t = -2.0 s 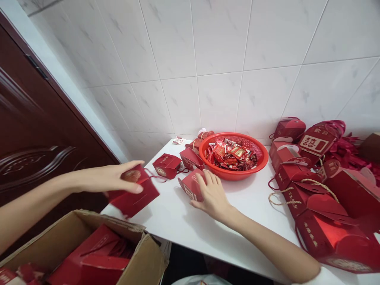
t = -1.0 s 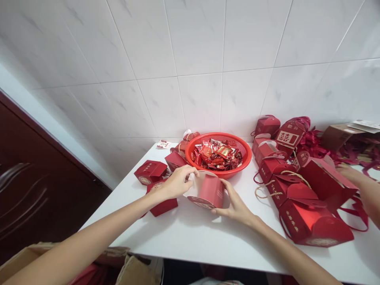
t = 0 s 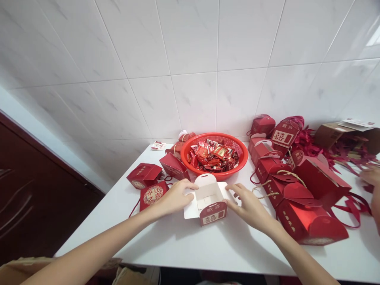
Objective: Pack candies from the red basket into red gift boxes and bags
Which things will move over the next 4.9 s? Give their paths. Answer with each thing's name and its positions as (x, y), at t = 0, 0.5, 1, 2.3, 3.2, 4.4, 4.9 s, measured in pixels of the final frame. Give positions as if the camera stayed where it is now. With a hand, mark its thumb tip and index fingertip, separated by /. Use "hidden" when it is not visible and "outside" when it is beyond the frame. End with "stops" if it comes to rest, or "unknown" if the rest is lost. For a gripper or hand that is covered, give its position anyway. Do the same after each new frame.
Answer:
handful of wrapped candies: hidden hidden (223, 154) (229, 148) stops
left hand: (189, 196)/(200, 190) (187, 208)/(192, 196) (198, 185)/(197, 182) unknown
right hand: (227, 198)/(225, 191) (220, 194)/(216, 188) (225, 162)/(222, 162) (231, 142)/(232, 141) (235, 142)/(237, 142) (233, 142)/(234, 142) (232, 142)/(233, 141)

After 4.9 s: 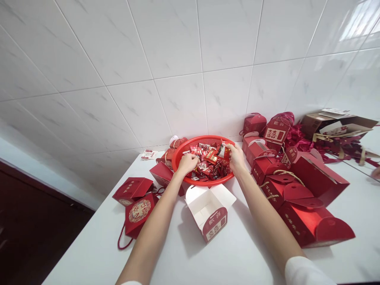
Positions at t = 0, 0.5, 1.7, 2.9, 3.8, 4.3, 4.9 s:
left hand: (195, 160)/(200, 165) (194, 181)/(198, 180) (202, 155)/(200, 147) (203, 174)/(205, 164) (199, 160)/(202, 152) (205, 155)/(203, 149) (209, 156)/(205, 161)
right hand: (225, 145)/(227, 144) (224, 145)/(226, 145) (215, 146)/(219, 148) (218, 146)/(221, 144) (218, 146)/(222, 144) (215, 148)/(220, 145) (214, 146)/(218, 146)

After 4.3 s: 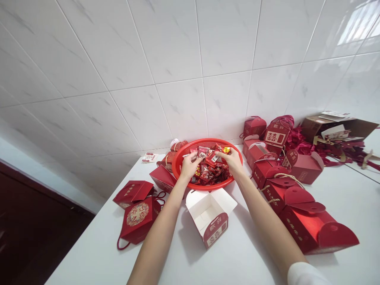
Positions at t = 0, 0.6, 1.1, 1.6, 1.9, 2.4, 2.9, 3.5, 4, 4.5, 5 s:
left hand: (205, 158)/(203, 152) (209, 160)/(205, 164) (210, 159)/(206, 164) (211, 159)/(206, 165) (212, 162)/(209, 168) (210, 161)/(207, 159) (211, 163)/(209, 158) (208, 160)/(204, 154) (214, 187)/(217, 189) (210, 190)/(213, 186) (213, 176)/(210, 182)
right hand: (215, 152)/(220, 149) (214, 150)/(218, 149) (213, 151)/(218, 151) (209, 159)/(213, 148) (211, 157)/(214, 149) (210, 159)/(215, 152) (212, 152)/(215, 148) (209, 160)/(212, 150) (220, 151)/(222, 147) stops

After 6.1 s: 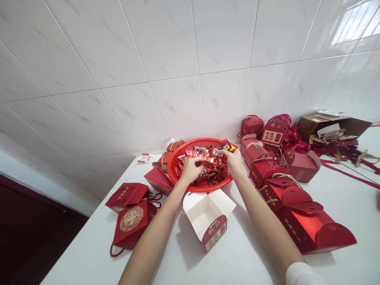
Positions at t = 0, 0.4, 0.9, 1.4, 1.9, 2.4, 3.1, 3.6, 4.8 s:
left hand: (202, 166)/(208, 161) (194, 162)/(203, 159) (193, 164)/(197, 152) (210, 188)/(217, 179) (211, 181)/(215, 176) (212, 185)/(218, 182) (211, 185)/(218, 180) (211, 171)/(214, 163) (192, 166)/(198, 162)

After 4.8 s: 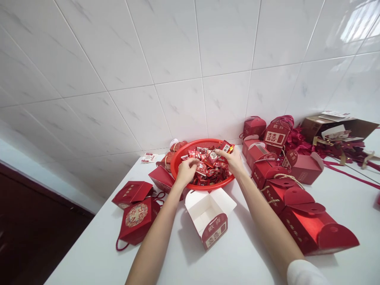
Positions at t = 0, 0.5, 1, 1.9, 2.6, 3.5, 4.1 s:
red gift box with white interior: (209, 218) (209, 218) (209, 218) (210, 233) (208, 227) (206, 236) (205, 234)
handful of wrapped candies: (227, 148) (208, 179) (206, 228) (206, 228) hidden hidden hidden
left hand: (195, 166)/(201, 162) (199, 166)/(200, 164) (192, 216)/(192, 205) (196, 222)/(200, 215) (198, 214)/(202, 203) (205, 227)/(198, 217) (203, 224)/(205, 231)
right hand: (215, 150)/(218, 147) (198, 192)/(198, 179) (220, 200)/(220, 191) (209, 233)/(212, 217) (211, 255)/(207, 213) (207, 229)/(211, 221) (204, 248)/(206, 216)

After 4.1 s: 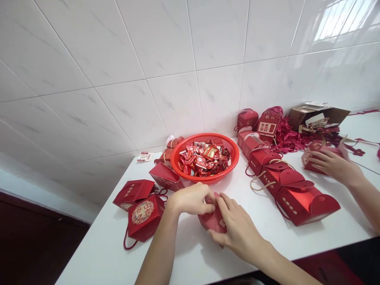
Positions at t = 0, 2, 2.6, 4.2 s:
red gift box with white interior: (214, 219) (288, 156) stops
red gift bag with cord handle: (134, 193) (128, 193) (163, 186) (212, 216)
left hand: (211, 210)/(213, 216) (143, 179)/(144, 183) (140, 166)/(147, 159) (205, 218)/(206, 192)
right hand: (213, 232)/(211, 204) (213, 189)/(207, 173) (194, 181)/(183, 169) unknown

